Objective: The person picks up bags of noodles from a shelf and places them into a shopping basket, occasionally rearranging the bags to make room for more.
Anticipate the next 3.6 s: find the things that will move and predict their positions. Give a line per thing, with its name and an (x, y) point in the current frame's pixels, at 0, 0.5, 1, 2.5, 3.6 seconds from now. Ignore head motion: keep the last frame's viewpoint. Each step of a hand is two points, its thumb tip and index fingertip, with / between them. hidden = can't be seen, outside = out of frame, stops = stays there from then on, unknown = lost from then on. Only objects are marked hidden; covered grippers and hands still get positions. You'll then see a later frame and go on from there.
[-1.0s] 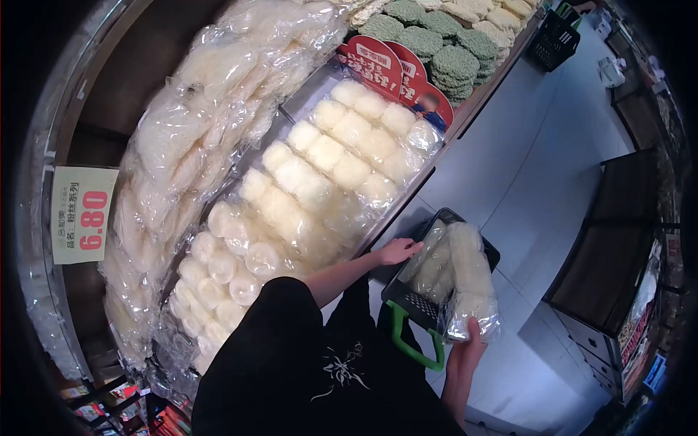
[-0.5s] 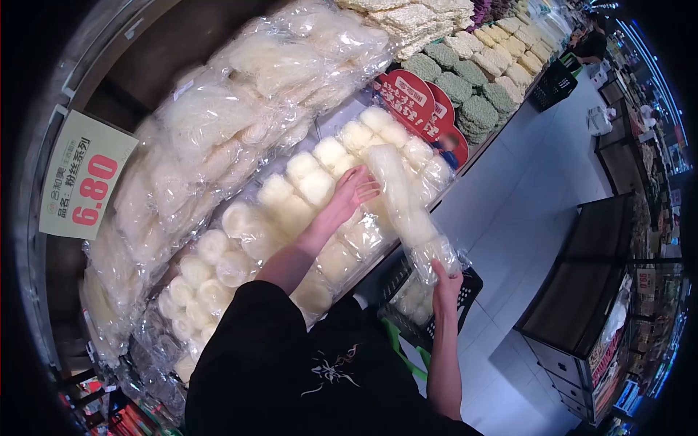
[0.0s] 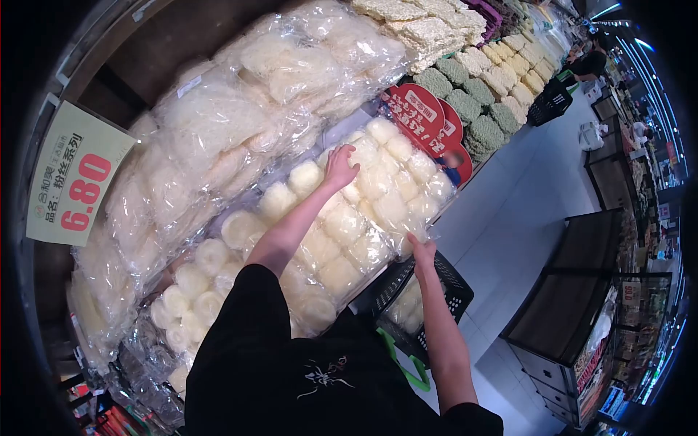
long clear bag of white noodle bundles: (385, 194) (380, 197) (370, 199) (366, 204) (366, 204)
long clear bag of white noodle bundles: (442, 293) (442, 293) (442, 293) (416, 296) (440, 322)
left hand: (360, 165)/(349, 149) (355, 160)/(340, 144) (339, 161)/(335, 135) (404, 270)/(408, 266) (394, 269)/(394, 266)
right hand: (406, 234)/(417, 232) (411, 230)/(417, 228) (396, 233)/(405, 231) (399, 319)/(400, 323) (446, 333)/(442, 334)

